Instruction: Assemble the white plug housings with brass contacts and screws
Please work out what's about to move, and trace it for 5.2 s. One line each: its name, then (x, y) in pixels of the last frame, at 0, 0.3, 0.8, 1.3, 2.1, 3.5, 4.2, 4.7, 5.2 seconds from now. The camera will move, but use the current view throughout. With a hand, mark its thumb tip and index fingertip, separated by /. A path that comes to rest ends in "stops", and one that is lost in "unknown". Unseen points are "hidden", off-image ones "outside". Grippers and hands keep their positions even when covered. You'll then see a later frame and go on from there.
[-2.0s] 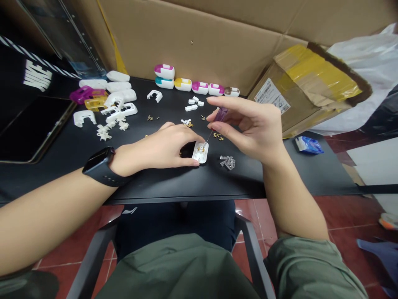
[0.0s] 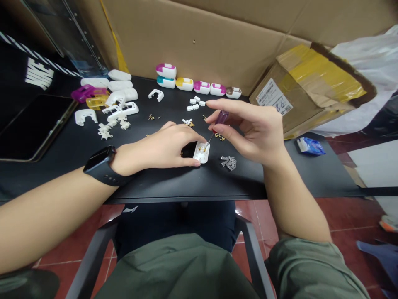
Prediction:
purple-handled screwdriver: (216, 129) (215, 128) (215, 128) (214, 128) (215, 128) (217, 130) (217, 128) (217, 127) (224, 122)
right hand: (217, 130)/(203, 106) (216, 131)/(205, 105) (216, 131)/(205, 106) (210, 128)/(207, 108) (222, 118)/(208, 101) (217, 122)/(225, 116) (222, 119)/(222, 112) (221, 118)/(219, 107) (220, 105)/(227, 104)

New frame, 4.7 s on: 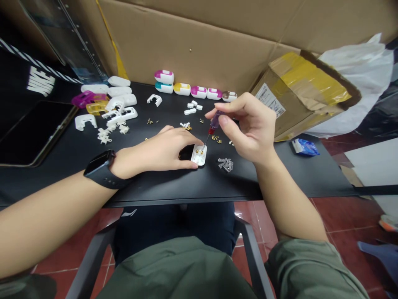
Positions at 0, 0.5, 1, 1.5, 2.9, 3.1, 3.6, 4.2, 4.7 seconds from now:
purple-handled screwdriver: (211, 130) (220, 126) (221, 123) (244, 110) (251, 136) (249, 139) (246, 130) stops
small clear plastic contact holder: hidden hidden hidden hidden hidden hidden hidden (221, 156) (204, 121)
left hand: (200, 165)/(203, 148) (201, 165)/(203, 147) (200, 166)/(203, 147) (200, 164)/(202, 144) (200, 160)/(201, 145) (187, 124)/(187, 111) (174, 117)/(174, 113) (182, 126)/(181, 123) (190, 127)/(192, 117)
right hand: (215, 122)/(213, 112) (214, 110)/(222, 108) (210, 112)/(224, 107) (240, 88)/(246, 94) (240, 130)/(242, 125) (237, 132)/(241, 128) (229, 157)/(223, 151) (224, 157)/(223, 156) (207, 127)/(208, 128)

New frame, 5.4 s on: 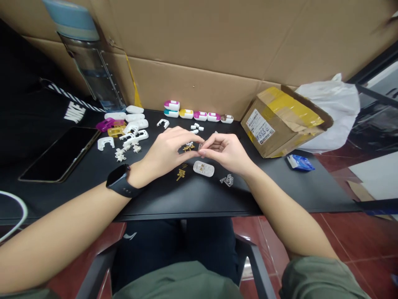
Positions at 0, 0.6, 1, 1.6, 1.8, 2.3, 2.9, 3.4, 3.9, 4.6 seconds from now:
small clear plastic contact holder: (200, 147) (200, 146) (190, 140) (191, 143) (193, 145) (196, 150) (196, 147) stops
brass contact piece: hidden hidden hidden hidden hidden (203, 148) (205, 140) stops
left hand: (202, 151)/(202, 145) (196, 151)/(199, 146) (188, 142)/(191, 137) (190, 145)/(193, 140) (191, 148)/(194, 142) (198, 154)/(202, 148) (198, 152)/(200, 146) (198, 152)/(200, 145) stops
right hand: (197, 156)/(203, 153) (206, 148)/(200, 149) (210, 150)/(192, 148) (205, 152)/(198, 152) (205, 153)/(200, 155) (206, 149)/(205, 153) (207, 143)/(202, 139) (207, 148)/(205, 142) (207, 147)/(207, 145) (205, 151)/(205, 146)

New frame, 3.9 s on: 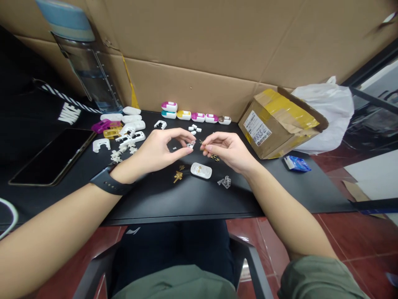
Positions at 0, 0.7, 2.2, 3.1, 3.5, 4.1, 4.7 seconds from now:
small clear plastic contact holder: (192, 145) (193, 146) (194, 150) (194, 150) (194, 148) (197, 153) (198, 155)
brass contact piece: (201, 143) (201, 144) (199, 150) (202, 145) (203, 152) (199, 153) (199, 154)
left hand: (193, 150)/(195, 142) (194, 151)/(196, 144) (194, 153)/(197, 148) (194, 153)/(196, 147) (194, 152)/(195, 146) (197, 156)/(197, 151) (199, 158)/(196, 152)

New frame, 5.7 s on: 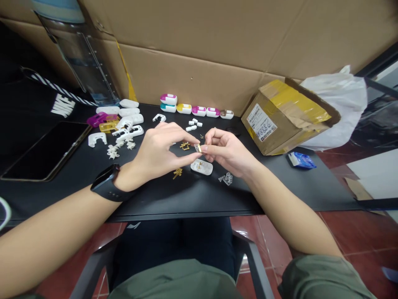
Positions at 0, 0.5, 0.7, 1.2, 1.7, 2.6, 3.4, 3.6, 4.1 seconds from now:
small clear plastic contact holder: (198, 149) (199, 146) (200, 147) (200, 146) (201, 147) (198, 140) (198, 149) (199, 149) (178, 113)
brass contact piece: (200, 149) (201, 146) (202, 147) (201, 146) (201, 147) (200, 143) (200, 153) (201, 153) (181, 116)
left hand: (201, 151)/(198, 148) (203, 152)/(202, 143) (204, 152)/(202, 144) (205, 152)/(201, 142) (204, 153)/(203, 143) (201, 145)/(204, 135) (202, 154)/(205, 141) (201, 154)/(204, 142) (185, 120)/(182, 110)
right hand: (198, 152)/(209, 146) (202, 146)/(216, 145) (203, 147)/(221, 145) (201, 149)/(221, 147) (199, 149)/(219, 148) (200, 146)/(208, 137) (198, 151)/(203, 144) (196, 152)/(202, 144) (205, 143)/(203, 143)

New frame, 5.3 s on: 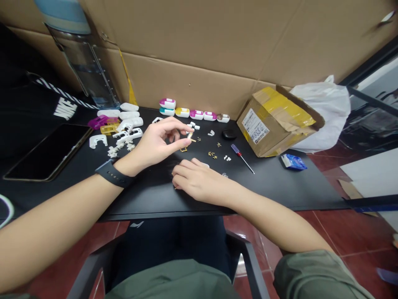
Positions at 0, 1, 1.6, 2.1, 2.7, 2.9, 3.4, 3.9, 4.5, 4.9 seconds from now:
small clear plastic contact holder: (190, 135) (191, 140) (189, 139) (184, 140) (191, 147) (192, 149) stops
brass contact piece: (192, 139) (193, 143) (191, 142) (187, 143) (194, 150) (195, 152) stops
left hand: (192, 141)/(193, 132) (193, 145)/(193, 139) (193, 145)/(193, 137) (187, 149)/(187, 137) (194, 155)/(195, 144) stops
right hand: (174, 184)/(180, 185) (175, 191)/(177, 196) (205, 152)/(198, 154) (199, 145)/(207, 144) (198, 145)/(206, 143) (196, 148)/(206, 143) (197, 146)/(207, 143) (199, 144)/(207, 143) (198, 144)/(207, 142) (196, 147)/(204, 143)

